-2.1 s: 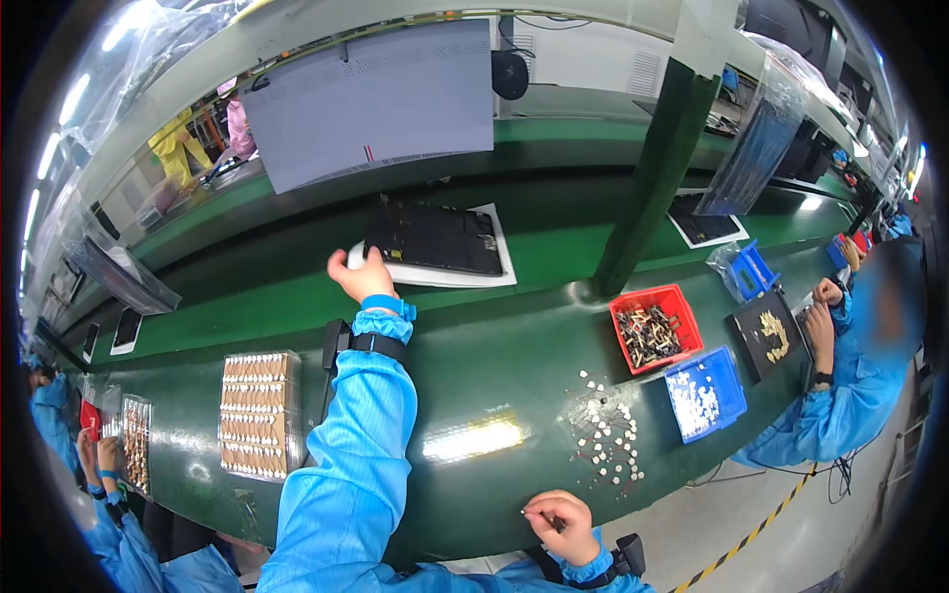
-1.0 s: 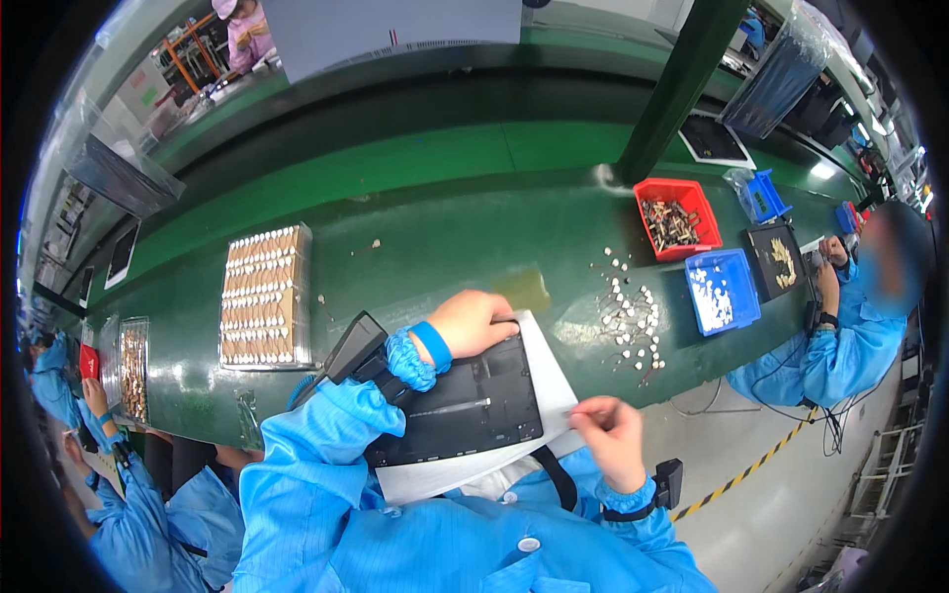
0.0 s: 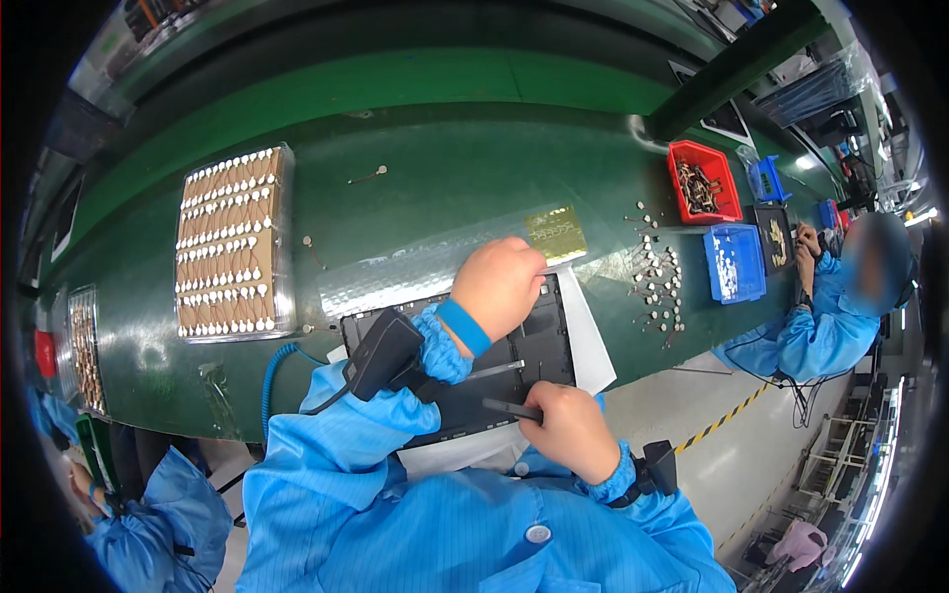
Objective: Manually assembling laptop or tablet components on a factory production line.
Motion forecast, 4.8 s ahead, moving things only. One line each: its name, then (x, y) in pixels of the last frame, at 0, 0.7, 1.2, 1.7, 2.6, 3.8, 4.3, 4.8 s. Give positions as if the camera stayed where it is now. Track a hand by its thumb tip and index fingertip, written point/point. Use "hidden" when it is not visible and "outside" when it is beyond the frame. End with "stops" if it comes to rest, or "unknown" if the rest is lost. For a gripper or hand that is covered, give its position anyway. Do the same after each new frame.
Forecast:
black tablet housing on white sheet: (460, 365) (452, 374) (452, 374) (452, 374) (452, 374) (440, 374) stops
black tweezers: (516, 409) (610, 285) (585, 277) (584, 280) (624, 283) (536, 321) stops
left hand: (536, 279)/(537, 271) (518, 307)/(533, 291) (527, 313)/(536, 293) (527, 313)/(536, 293) (503, 302)/(516, 270) (449, 312)/(452, 303) unknown
right hand: (526, 418)/(534, 409) (576, 282)/(584, 270) (553, 278)/(568, 267) (552, 280)/(567, 271) (588, 284)/(609, 274) (501, 324)/(521, 313) (502, 325)/(521, 314) (498, 326)/(517, 319)

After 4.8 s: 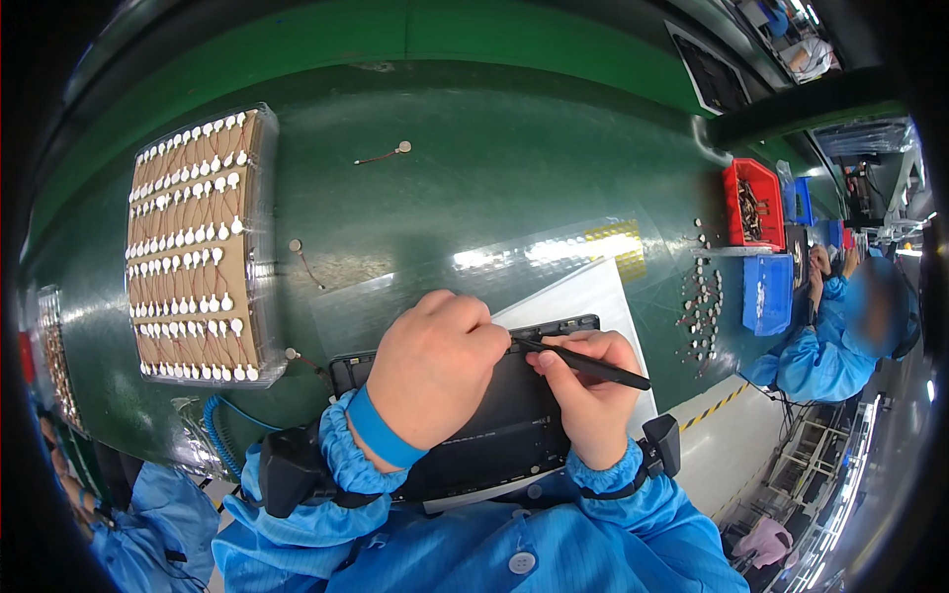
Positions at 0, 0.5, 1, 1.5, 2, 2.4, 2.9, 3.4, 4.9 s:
black tablet housing on white sheet: (472, 412) (473, 413) (471, 415) (491, 409) (491, 403) (484, 405) (483, 410) (474, 410) (481, 400)
black tweezers: (584, 363) (583, 367) (577, 369) (620, 370) (740, 210) (767, 208) (733, 360) (620, 315) (625, 311)
small flex cable: hidden hidden hidden hidden hidden hidden (664, 367) (572, 327) hidden
left hand: (478, 353)/(494, 342) (487, 363)/(485, 359) (475, 341)/(484, 326) (473, 336)/(477, 331) (454, 341)/(459, 337) (464, 337)/(468, 333) (475, 333)/(479, 330) (482, 333)/(488, 326) (484, 333)/(495, 303)
right hand: (543, 359)/(565, 352) (540, 359)/(562, 351) (534, 364)/(556, 353) (585, 359)/(601, 348) (733, 224)/(739, 219) (750, 218)/(757, 213) (678, 367)/(685, 342) (593, 335)/(591, 331) (609, 318)/(613, 312)

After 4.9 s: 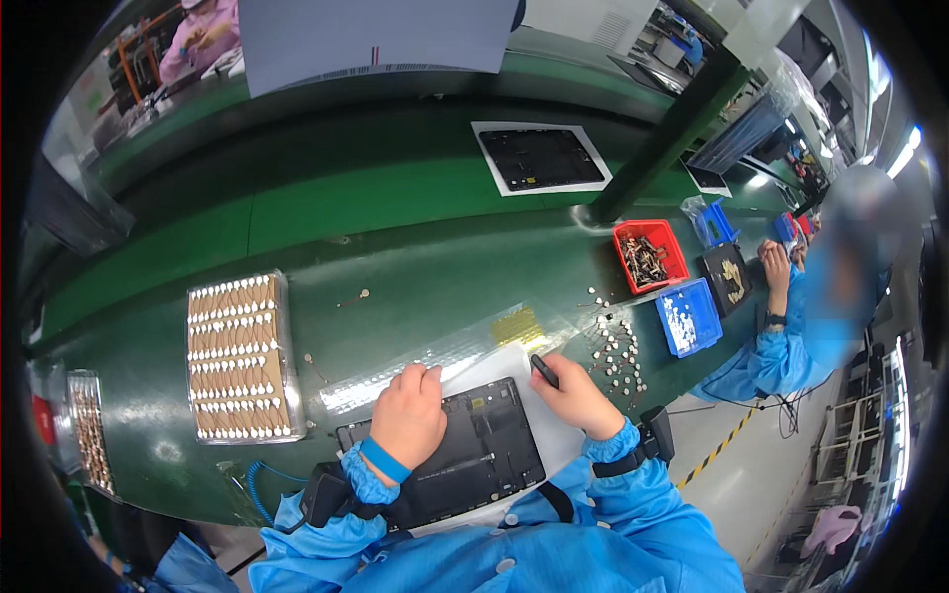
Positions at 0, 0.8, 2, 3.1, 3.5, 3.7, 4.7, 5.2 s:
black tablet housing on white sheet: (448, 455) (401, 221) (274, 191) stops
black tablet housing on white sheet: (540, 157) (540, 157) (535, 159) (390, 497) (476, 445) (465, 440) stops
black tweezers: (546, 372) (714, 400) (639, 418) (680, 409) (584, 446) (537, 458) (662, 275) (639, 251)
left hand: (437, 404)/(439, 382) (319, 205)/(329, 207) (422, 182)/(426, 176) (85, 322)/(108, 294) (516, 370)/(504, 360) (516, 368)/(502, 355) (519, 377)/(505, 362) (521, 379)/(507, 364)
right hand: (533, 380)/(538, 375) (698, 383)/(691, 392) (634, 408)/(634, 406) (652, 398)/(655, 393) (590, 435)/(590, 430) (528, 467)/(531, 458) (643, 288)/(647, 285) (635, 265)/(638, 256)

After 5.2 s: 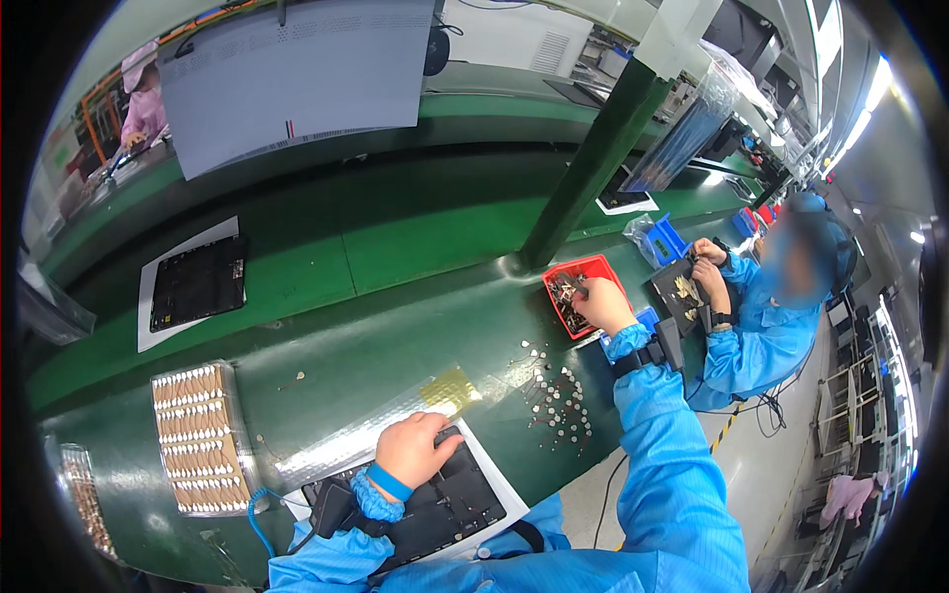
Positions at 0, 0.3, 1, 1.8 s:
black tweezers: (580, 289) (622, 285) (493, 419) (469, 406)
small flex cable: hidden (589, 303) (464, 453) (452, 423)
left hand: (461, 440)/(446, 426) (453, 434)/(444, 422) (439, 432)/(441, 421) (443, 434)/(444, 425)
right hand: (577, 304)/(580, 294) (597, 301)/(592, 286) (474, 436)/(472, 430) (462, 426)/(471, 419)

